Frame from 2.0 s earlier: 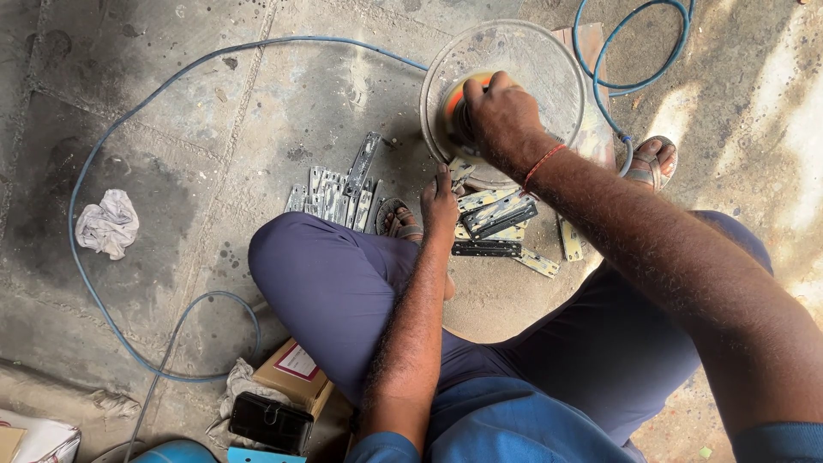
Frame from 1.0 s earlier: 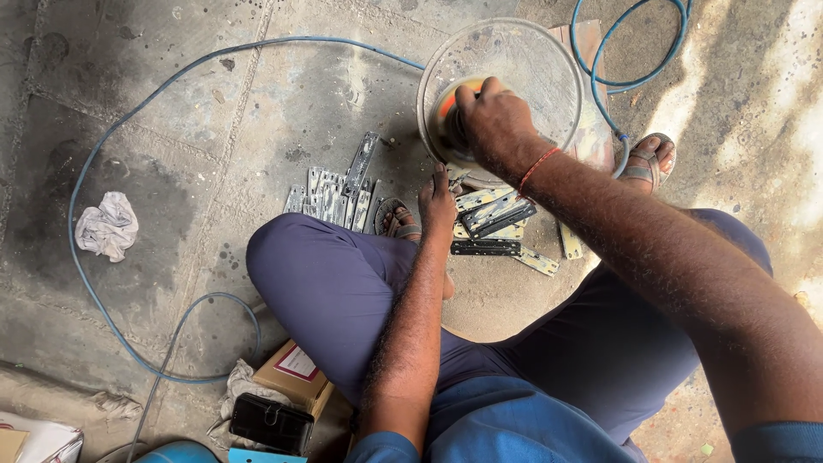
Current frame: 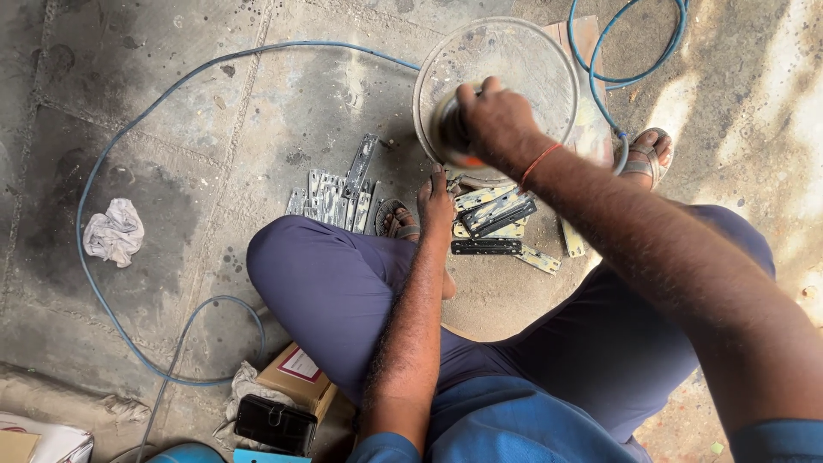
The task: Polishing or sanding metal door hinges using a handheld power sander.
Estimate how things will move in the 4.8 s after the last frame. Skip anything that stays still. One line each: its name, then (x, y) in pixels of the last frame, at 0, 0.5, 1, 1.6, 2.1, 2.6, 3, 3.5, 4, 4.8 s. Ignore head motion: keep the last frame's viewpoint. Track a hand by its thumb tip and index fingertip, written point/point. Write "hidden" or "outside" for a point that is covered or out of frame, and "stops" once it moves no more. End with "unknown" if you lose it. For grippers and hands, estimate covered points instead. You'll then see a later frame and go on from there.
orange and black power sander: (462, 126) (496, 103) (467, 122) (489, 107) (489, 110) (490, 112) (488, 113) (499, 110) (490, 118) (491, 121)
gray mottled metal hinge: (450, 174) (469, 156) (455, 172) (466, 159) (466, 160) (467, 160) (464, 160) (468, 157) (463, 165) (461, 167)
right hand: (476, 142)/(481, 92) (501, 125)/(520, 66) (484, 135)/(485, 90) (502, 127)/(513, 69) (504, 130)/(510, 70) (503, 130)/(513, 72) (498, 134)/(506, 75) (513, 131)/(524, 72) (498, 138)/(509, 82) (502, 143)/(507, 87)

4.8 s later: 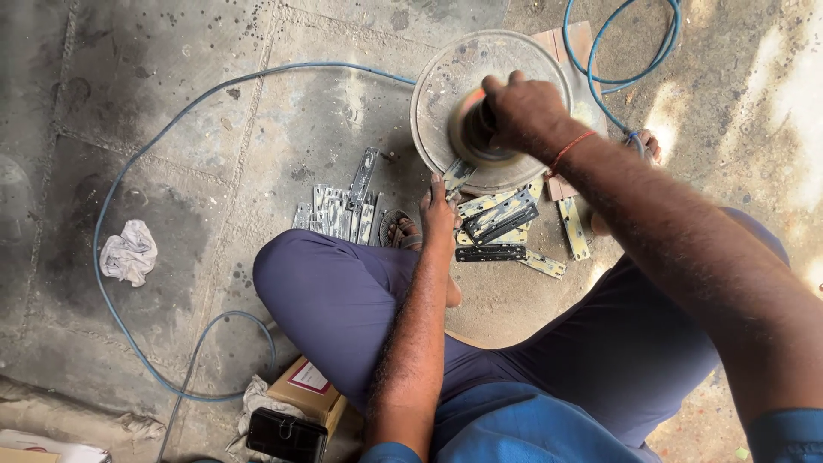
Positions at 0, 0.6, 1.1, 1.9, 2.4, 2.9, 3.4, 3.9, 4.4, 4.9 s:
orange and black power sander: (484, 125) (566, 30) (582, 28) (601, 36) (537, 98) (484, 125) (488, 105) (472, 126) (476, 129) (471, 133)
gray mottled metal hinge: (458, 171) (468, 145) (473, 146) (474, 130) (470, 155) (462, 174) (471, 163) (460, 176) (460, 181) (455, 187)
left hand: (436, 176)/(453, 184) (449, 180)/(459, 184) (485, 177)/(467, 180) (439, 134)/(429, 137) (456, 173)/(454, 182) (465, 179)/(456, 177) (466, 177)/(458, 178) (466, 178)/(454, 175) (467, 181)/(458, 180) (462, 187)/(452, 182)
right hand: (496, 145)/(497, 90) (563, 64)/outside (581, 65)/outside (598, 71)/outside (546, 125)/(562, 54) (498, 147)/(496, 93) (504, 132)/(509, 68) (492, 136)/(490, 89) (497, 138)/(496, 94) (492, 146)/(487, 101)

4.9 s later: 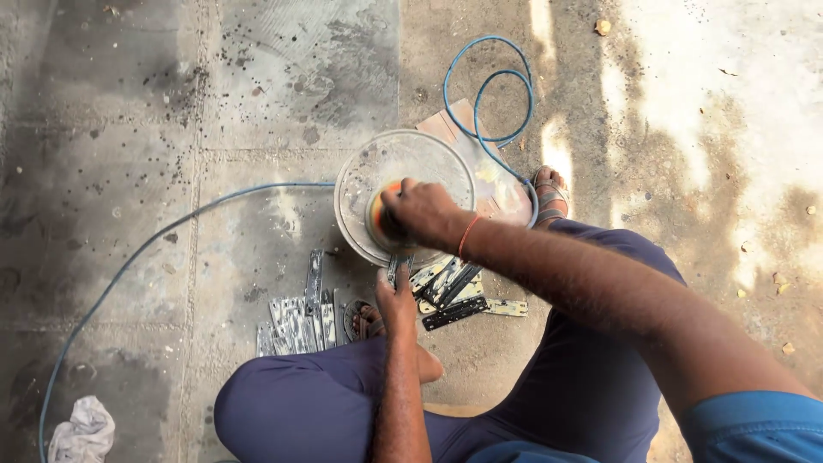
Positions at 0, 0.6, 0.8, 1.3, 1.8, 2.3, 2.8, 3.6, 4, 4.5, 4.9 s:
orange and black power sander: (393, 217) (390, 219) (387, 197) (382, 201) (385, 208) (386, 214) (386, 209) (384, 194) (379, 225) (373, 228) (385, 205)
gray mottled metal hinge: (397, 266) (393, 264) (389, 247) (376, 255) (367, 266) (366, 265) (368, 257) (368, 244) (365, 261) (362, 266) (364, 246)
left hand: (403, 265)/(394, 262) (398, 266)/(389, 261) (390, 265)/(373, 263) (383, 261)/(370, 257) (378, 262)/(366, 263) (377, 262)/(364, 263) (364, 264)/(353, 262) (353, 262)/(354, 263) stops
right hand: (415, 223)/(397, 188) (408, 220)/(395, 189) (400, 199)/(394, 168) (379, 209)/(378, 181) (373, 220)/(373, 194) (374, 228)/(381, 198) (378, 218)/(381, 187) (390, 207)/(387, 170) (380, 237)/(379, 197) (373, 233)/(371, 199) (388, 218)/(386, 177)

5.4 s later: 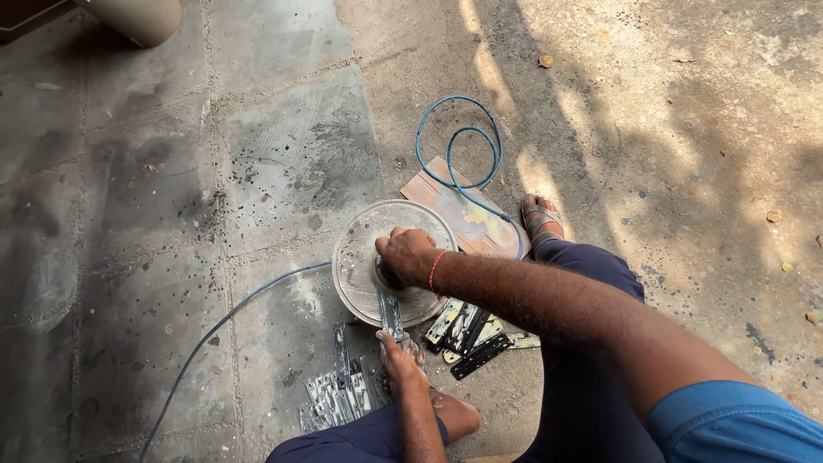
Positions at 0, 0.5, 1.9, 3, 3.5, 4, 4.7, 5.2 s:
orange and black power sander: (397, 268) (400, 261) (423, 292) (411, 293) (414, 292) (420, 271) (438, 298) (431, 285)
gray mottled metal hinge: (390, 310) (391, 305) (405, 290) (411, 328) (410, 327) (410, 312) (420, 292) (418, 314)
left hand: (378, 331)/(399, 332) (379, 329)/(396, 328) (396, 325)/(416, 321) (397, 328)/(409, 327) (393, 329)/(410, 329) (393, 329)/(410, 331) (403, 326)/(416, 332) (404, 324)/(421, 322)
right hand: (403, 276)/(395, 242) (403, 266)/(397, 236) (437, 303)/(424, 264) (412, 287)/(399, 264) (425, 297)/(407, 266) (430, 277)/(414, 246) (452, 306)/(431, 274) (447, 295)/(434, 261)

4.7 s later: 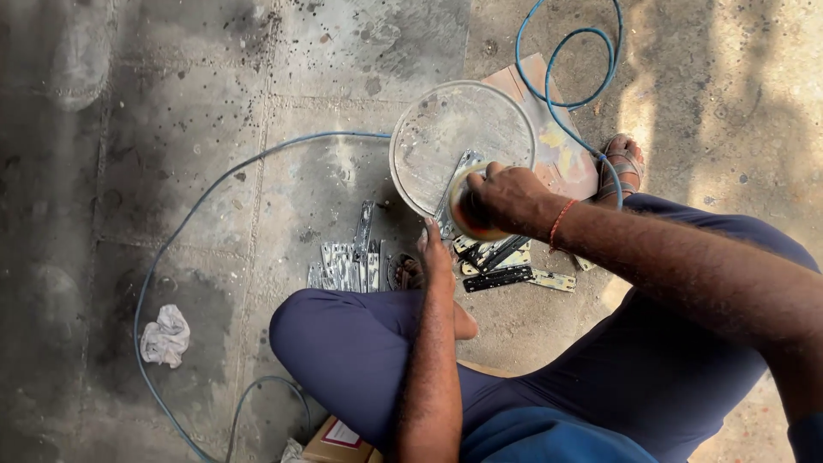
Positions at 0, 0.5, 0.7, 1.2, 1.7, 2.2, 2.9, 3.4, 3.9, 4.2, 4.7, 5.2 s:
orange and black power sander: (481, 203) (479, 188) (479, 205) (490, 176) (479, 195) (488, 174) (470, 182) (474, 159) (463, 185) (481, 164) (466, 189) (467, 191)
gray mottled metal hinge: (454, 190) (445, 212) (452, 189) (451, 205) (446, 217) (450, 210) (439, 215) (439, 202) (432, 221) (441, 202) (442, 223) (444, 225)
right hand: (492, 216)/(483, 175) (491, 203)/(493, 162) (497, 214)/(487, 177) (502, 188)/(504, 144) (497, 214)/(487, 166) (494, 189)/(499, 144) (472, 183)/(472, 152) (481, 165)/(481, 131) (460, 202)/(465, 159) (482, 156)/(485, 136) (477, 194)/(476, 163) (480, 201)/(477, 167)

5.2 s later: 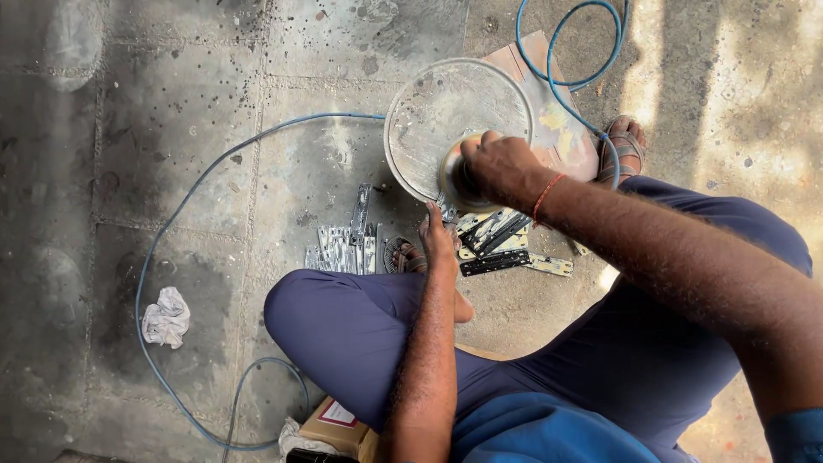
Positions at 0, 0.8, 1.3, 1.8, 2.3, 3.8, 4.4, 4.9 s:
orange and black power sander: (472, 174) (476, 163) (487, 161) (493, 155) (497, 149) (485, 161) (493, 155) (500, 143)
gray mottled metal hinge: (446, 208) (447, 199) (448, 188) (439, 174) (422, 153) (207, 227) hidden hidden
left hand: (428, 203)/(437, 212) (428, 201)/(433, 210) (428, 201)/(437, 204) (415, 199)/(432, 203) (402, 197)/(420, 202) (216, 261)/(233, 257) (253, 326)/(272, 312) (445, 217)/(439, 206)
right hand: (484, 184)/(482, 149) (487, 176)/(488, 138) (495, 174)/(494, 129) (502, 167)/(501, 118) (506, 167)/(506, 114) (493, 181)/(494, 127) (502, 175)/(505, 122) (507, 172)/(507, 115)

